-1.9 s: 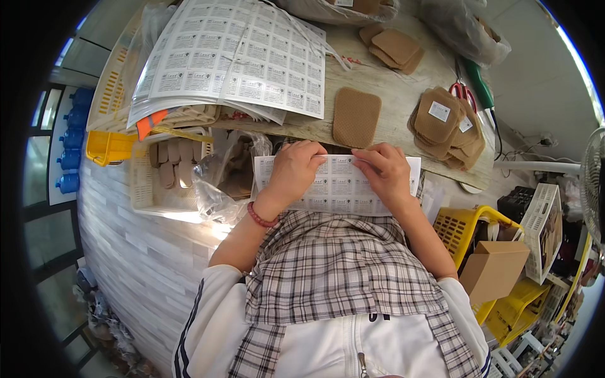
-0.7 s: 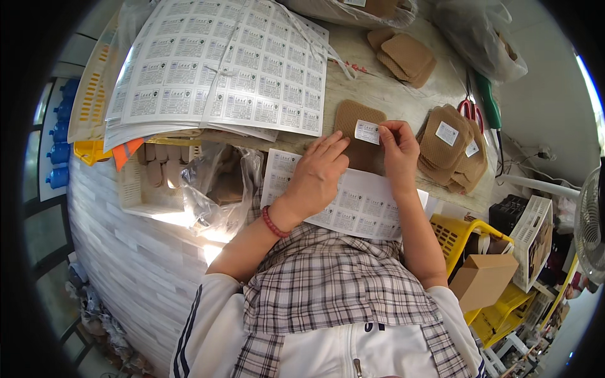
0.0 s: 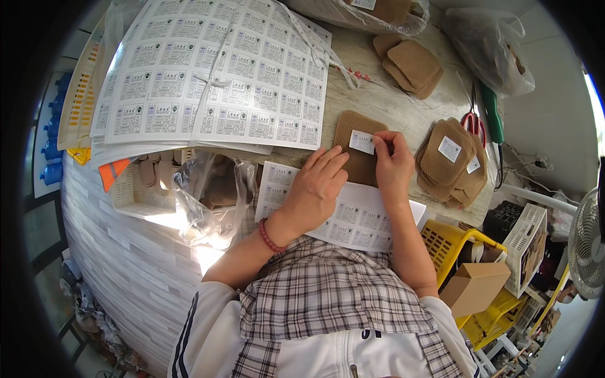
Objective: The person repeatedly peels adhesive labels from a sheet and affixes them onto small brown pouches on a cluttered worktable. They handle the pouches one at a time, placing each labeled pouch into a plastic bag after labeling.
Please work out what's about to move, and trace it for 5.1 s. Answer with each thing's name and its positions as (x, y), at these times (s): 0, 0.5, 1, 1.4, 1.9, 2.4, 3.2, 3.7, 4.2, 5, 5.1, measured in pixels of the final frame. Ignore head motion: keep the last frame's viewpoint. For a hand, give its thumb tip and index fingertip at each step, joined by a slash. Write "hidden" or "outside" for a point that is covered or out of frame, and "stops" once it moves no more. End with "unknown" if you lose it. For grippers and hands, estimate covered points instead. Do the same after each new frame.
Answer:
white label sheet strip: (340, 210) (342, 209) (342, 208) (341, 211) (346, 208) (344, 217) (352, 217) stops
brown fabric pouch: (358, 146) (358, 146) (361, 145) (360, 144) (440, 145) (435, 153) stops
small white label: (362, 142) (362, 143) (362, 143) (363, 138) (446, 144) (440, 150) stops
small white label: hidden hidden hidden hidden hidden hidden (372, 165) (356, 146) stops
left hand: (335, 181)/(339, 179) (337, 181)/(339, 179) (341, 181)/(342, 175) (337, 178)/(337, 177) (341, 177)/(340, 176) (322, 187)/(323, 183) (328, 186)/(330, 183) (329, 185)/(334, 180) stops
right hand: (377, 137)/(379, 137) (376, 139)/(378, 139) (377, 138)/(382, 127) (382, 133)/(383, 133) (470, 150)/(480, 140) (357, 193)/(360, 188) (384, 165)/(386, 165) (370, 141)/(373, 140) (370, 143)/(372, 142) (370, 137)/(374, 134) (371, 136)/(375, 135)

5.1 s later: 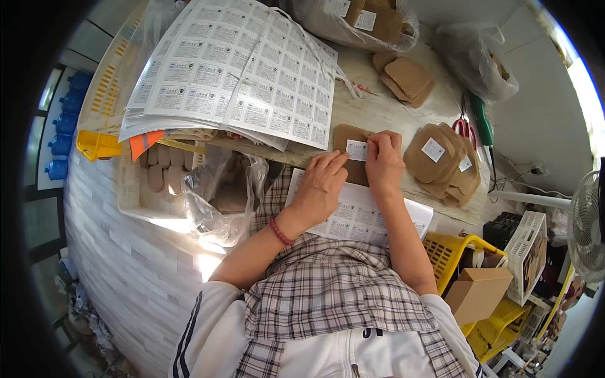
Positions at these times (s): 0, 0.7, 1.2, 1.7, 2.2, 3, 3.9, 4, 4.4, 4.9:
brown fabric pouch: (355, 154) (427, 151) (428, 149) (428, 149) (428, 149) (428, 149) (428, 149) (428, 149) (428, 149) hidden
brown fabric pouch: hidden (352, 154) (352, 154) (352, 154) (352, 154) (352, 154) (352, 154) (352, 154) (353, 154) (434, 149)
small white label: (357, 150) (431, 144) (432, 145) (432, 145) (432, 145) (432, 145) (432, 145) (432, 145) (432, 145) hidden
small white label: hidden hidden hidden (336, 197) (358, 150) (356, 149) (354, 150) (354, 150) (355, 149) (441, 143)
left hand: (337, 181)/(339, 179) (339, 180)/(338, 180) (322, 185)/(322, 181) (324, 185)/(326, 182) (337, 181)/(339, 178) (336, 179)/(338, 178) (335, 181)/(340, 175) (334, 181)/(339, 177) (335, 180)/(339, 177) (327, 177)/(337, 172)
right hand: (371, 141)/(374, 139) (444, 150)/(454, 137) (348, 192)/(347, 187) (348, 204)/(349, 204) (371, 145)/(372, 146) (370, 144)/(372, 143) (364, 147)/(367, 144) (364, 147)/(368, 139) (370, 142)/(373, 139) (466, 137)/(468, 124)

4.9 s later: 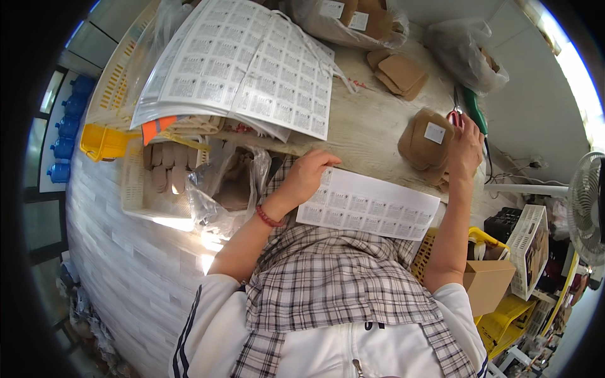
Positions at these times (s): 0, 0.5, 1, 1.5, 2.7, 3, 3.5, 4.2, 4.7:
brown fabric pouch: (401, 72) (398, 73) (367, 102) (358, 134) stops
stack of brown pouches: (397, 76) (394, 76) (361, 106) (355, 134) stops
small white label: hidden hidden hidden hidden (329, 192) (368, 132) (360, 132) stops
left hand: (327, 167)/(336, 162) (319, 173)/(331, 169) (314, 175)/(324, 167) (313, 179)/(319, 166) (324, 173)/(324, 172) (339, 162)/(338, 161) (336, 162)/(338, 160) (335, 164)/(340, 163) (336, 165)/(338, 165)
right hand: (459, 126)/(460, 114) (408, 72)/(401, 54) (375, 90)/(392, 78) (344, 163)/(344, 151) (347, 195)/(347, 192) (379, 128)/(379, 128) (370, 128)/(372, 128) (369, 130)/(371, 127) (374, 125)/(374, 117)

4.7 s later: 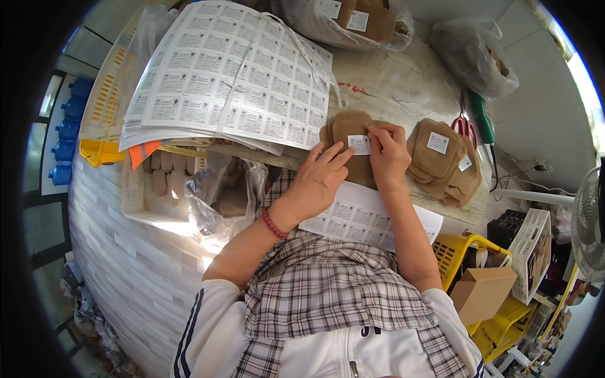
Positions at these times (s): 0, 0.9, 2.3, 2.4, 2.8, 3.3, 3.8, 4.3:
white label sheet strip: (367, 215) (372, 221) (330, 214) (331, 216) (328, 220) (318, 229) (301, 221) (301, 220)
brown fabric pouch: (356, 149) (450, 148) stops
small white label: (359, 145) (455, 143) stops
left hand: (334, 179)/(336, 178) (333, 180)/(333, 179) (259, 212)/(259, 201) (262, 212)/(263, 199) (254, 218)/(256, 196) (239, 216)/(244, 209) (335, 208)/(335, 202) (340, 199)/(338, 195)
right hand: (375, 135)/(375, 126) (472, 144)/(479, 136) (391, 226)/(396, 202) (392, 226)/(396, 201) (390, 224)/(397, 198) (386, 225)/(395, 217) (360, 214)/(365, 209) (364, 203)/(365, 193)

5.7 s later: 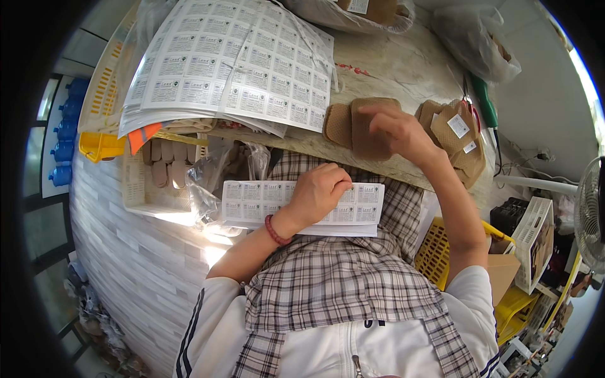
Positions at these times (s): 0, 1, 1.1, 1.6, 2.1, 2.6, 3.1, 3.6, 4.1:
white label sheet strip: (302, 205) (316, 200) (316, 196) (310, 191) (309, 192) (310, 189) (310, 189) (311, 191) (309, 194)
small white label: hidden hidden (397, 165) (386, 127) (377, 126) (376, 124) (375, 128) (375, 128) (382, 125)
left hand: (349, 183)/(345, 185) (357, 177)/(354, 176) (359, 172)/(355, 172) (359, 170)/(358, 169) (361, 170)/(360, 168) (363, 165)/(358, 165) (361, 168)/(361, 166) (361, 167)/(360, 167) (363, 170)/(356, 171)
right hand: (382, 130)/(377, 123) (400, 184)/(402, 183) (410, 153)/(410, 155) (396, 119)/(396, 121) (385, 118)/(387, 119) (385, 119)/(387, 118) (384, 121)/(387, 118) (390, 121)/(394, 106) (400, 121)/(402, 117)

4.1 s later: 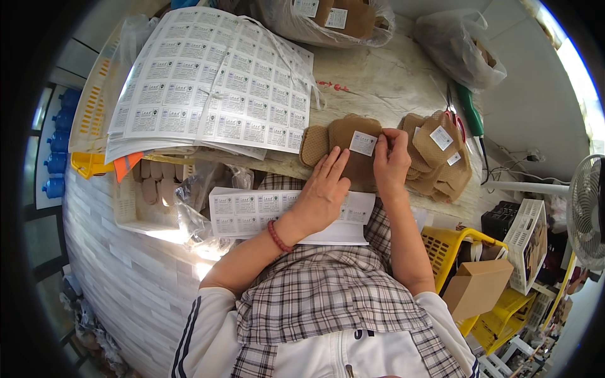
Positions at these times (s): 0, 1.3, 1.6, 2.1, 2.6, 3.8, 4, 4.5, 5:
white label sheet strip: (291, 215) (293, 224) (296, 222) (294, 206) (295, 201) (297, 202) stops
brown fabric pouch: (358, 151) (421, 140) (421, 140) (421, 140) (421, 140) (421, 140) (421, 140) (421, 140) hidden
brown fabric pouch: hidden (354, 150) (354, 150) (354, 150) (354, 150) (354, 153) (355, 153) (357, 149) (423, 133)
small white label: (363, 143) (425, 135) (425, 135) (425, 135) (425, 135) (425, 135) (425, 135) (425, 135) hidden
small white label: hidden hidden (341, 203) (369, 154) (357, 146) (356, 147) (355, 146) (357, 144) (432, 130)
left hand: (344, 190)/(337, 190) (341, 198)/(340, 193) (326, 201)/(323, 196) (338, 191)/(336, 191) (341, 189)/(338, 188) (341, 188)/(338, 187) (342, 187)/(340, 185) (343, 185)/(339, 184) (341, 183)/(338, 179)
right hand: (381, 137)/(383, 133) (350, 201)/(352, 197) (350, 207)/(353, 207) (382, 149)/(382, 150) (367, 138)/(368, 140) (367, 140)/(370, 131) (368, 137)/(370, 132) (371, 136)/(371, 132) (450, 128)/(458, 114)

